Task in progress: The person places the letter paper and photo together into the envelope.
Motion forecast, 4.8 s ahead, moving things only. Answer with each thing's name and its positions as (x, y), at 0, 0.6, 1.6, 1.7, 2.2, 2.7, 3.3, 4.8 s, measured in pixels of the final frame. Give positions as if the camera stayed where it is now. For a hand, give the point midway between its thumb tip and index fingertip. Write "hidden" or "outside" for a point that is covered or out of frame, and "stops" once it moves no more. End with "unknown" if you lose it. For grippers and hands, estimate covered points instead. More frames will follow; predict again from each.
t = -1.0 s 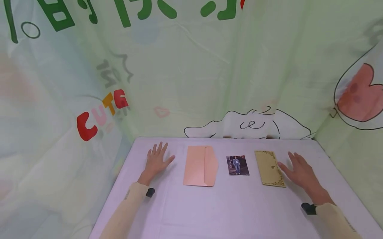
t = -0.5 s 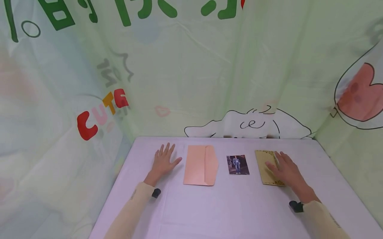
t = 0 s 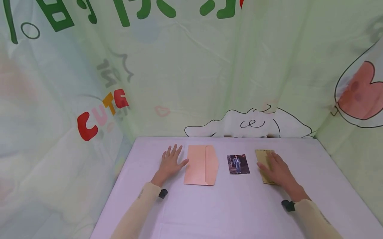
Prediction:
left hand: (193, 153) (202, 154) (213, 158) (214, 158) (215, 159) (214, 160) (213, 165) (212, 167)
right hand: (272, 157) (258, 157) (229, 161) (225, 162) unknown

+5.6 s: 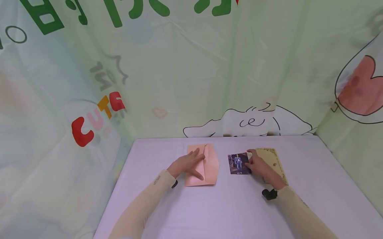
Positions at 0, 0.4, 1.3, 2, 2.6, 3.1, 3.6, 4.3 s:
small dark photo: (239, 163) (241, 163) (229, 160) (219, 162) (211, 163) (208, 164) (206, 166) (205, 166)
right hand: (256, 158) (257, 157) (246, 155) (236, 156) (226, 156) (219, 157) (214, 160) (214, 162)

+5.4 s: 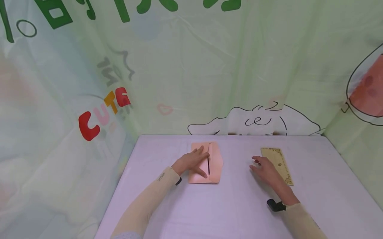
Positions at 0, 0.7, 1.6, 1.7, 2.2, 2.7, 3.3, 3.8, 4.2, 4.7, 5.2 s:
tan decorated letter paper: (277, 165) (275, 165) (278, 166) (278, 166) (276, 166) (269, 164) (255, 163) (245, 162) (236, 161) (226, 161) (218, 161)
right hand: (260, 162) (282, 162) (295, 161) (296, 161) (295, 161) (287, 159) (272, 158) (262, 156) (253, 155) (242, 155) (235, 155)

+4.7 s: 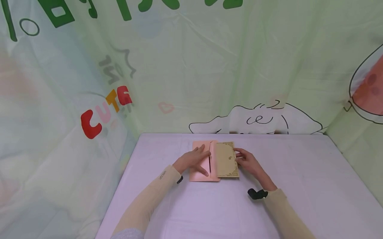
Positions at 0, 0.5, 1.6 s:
tan decorated letter paper: (227, 160) (219, 159) (212, 161)
right hand: (243, 154) (236, 153) (221, 154)

